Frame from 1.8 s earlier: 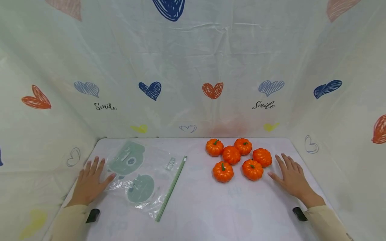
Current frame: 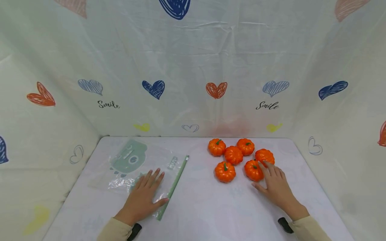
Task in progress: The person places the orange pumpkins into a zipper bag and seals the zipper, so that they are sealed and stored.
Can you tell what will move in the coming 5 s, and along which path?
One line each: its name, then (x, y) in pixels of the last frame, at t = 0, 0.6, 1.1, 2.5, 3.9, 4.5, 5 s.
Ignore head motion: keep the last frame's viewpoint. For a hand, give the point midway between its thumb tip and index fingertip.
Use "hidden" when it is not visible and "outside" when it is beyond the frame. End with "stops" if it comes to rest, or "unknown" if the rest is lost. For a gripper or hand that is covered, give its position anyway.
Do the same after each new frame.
small orange pumpkin: (255, 170) (255, 170) (255, 170) (255, 170) (249, 169) (226, 174) (206, 179)
right hand: (256, 176) (254, 176) (254, 176) (254, 176) (251, 173) (227, 179) (206, 183)

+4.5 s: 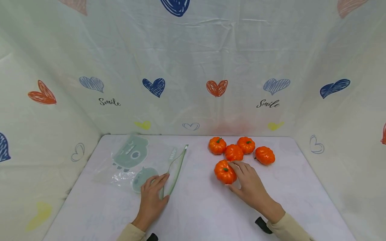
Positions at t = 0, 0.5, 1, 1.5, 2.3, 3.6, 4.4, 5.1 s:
small orange pumpkin: (226, 172) (206, 177) (193, 181) (184, 181) (177, 180) (173, 179) (168, 177) (165, 176)
left hand: (165, 188) (166, 187) (167, 187) (168, 185) (170, 185) (169, 183) stops
right hand: (227, 177) (206, 181) (193, 185) (182, 184) (174, 183) (170, 180) (169, 178) (184, 178)

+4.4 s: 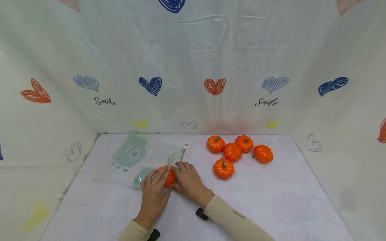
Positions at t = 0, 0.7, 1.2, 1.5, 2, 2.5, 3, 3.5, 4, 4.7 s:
small orange pumpkin: (224, 169) (224, 169) (224, 169) (224, 169) (224, 169) (224, 168) (223, 168) (221, 170) (207, 171) (184, 180)
right hand: (167, 178) (183, 177) (209, 172) (220, 171) (223, 172) (223, 172) (223, 173) (221, 174) (207, 175) (183, 184)

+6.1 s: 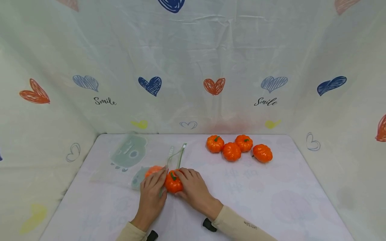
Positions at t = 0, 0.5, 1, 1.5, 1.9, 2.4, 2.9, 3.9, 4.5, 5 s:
small orange pumpkin: (174, 181) (171, 180) (170, 179) (168, 177) (165, 177) (162, 177) stops
right hand: (172, 185) (168, 181) (167, 180) (169, 178) (168, 178) (168, 179) (196, 170) (252, 158) (261, 156) (262, 156)

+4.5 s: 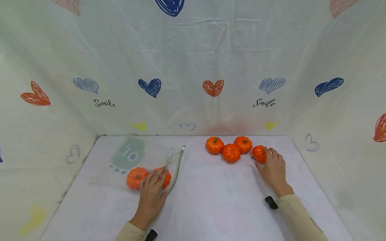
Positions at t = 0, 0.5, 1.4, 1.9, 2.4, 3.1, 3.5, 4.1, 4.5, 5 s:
small orange pumpkin: (261, 155) (261, 154) (261, 156) (250, 156) (225, 165) (193, 173) (182, 175) (173, 175) (170, 175) (170, 176)
right hand: (261, 157) (261, 157) (262, 157) (250, 158) (224, 168) (191, 177) (179, 178) (169, 178) stops

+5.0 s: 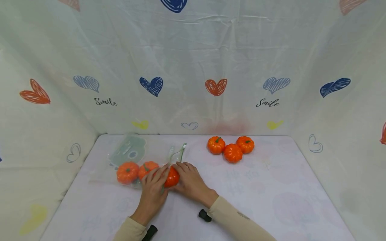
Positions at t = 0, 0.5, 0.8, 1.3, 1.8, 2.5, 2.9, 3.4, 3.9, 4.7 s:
small orange pumpkin: (233, 153) (233, 153) (233, 153) (233, 153) (233, 153) (233, 153) (233, 153) (233, 153) (232, 154) (234, 162)
right hand: (169, 178) (168, 178) (168, 178) (171, 177) (200, 168) (230, 160) (233, 158) (233, 156) (233, 156) (234, 165)

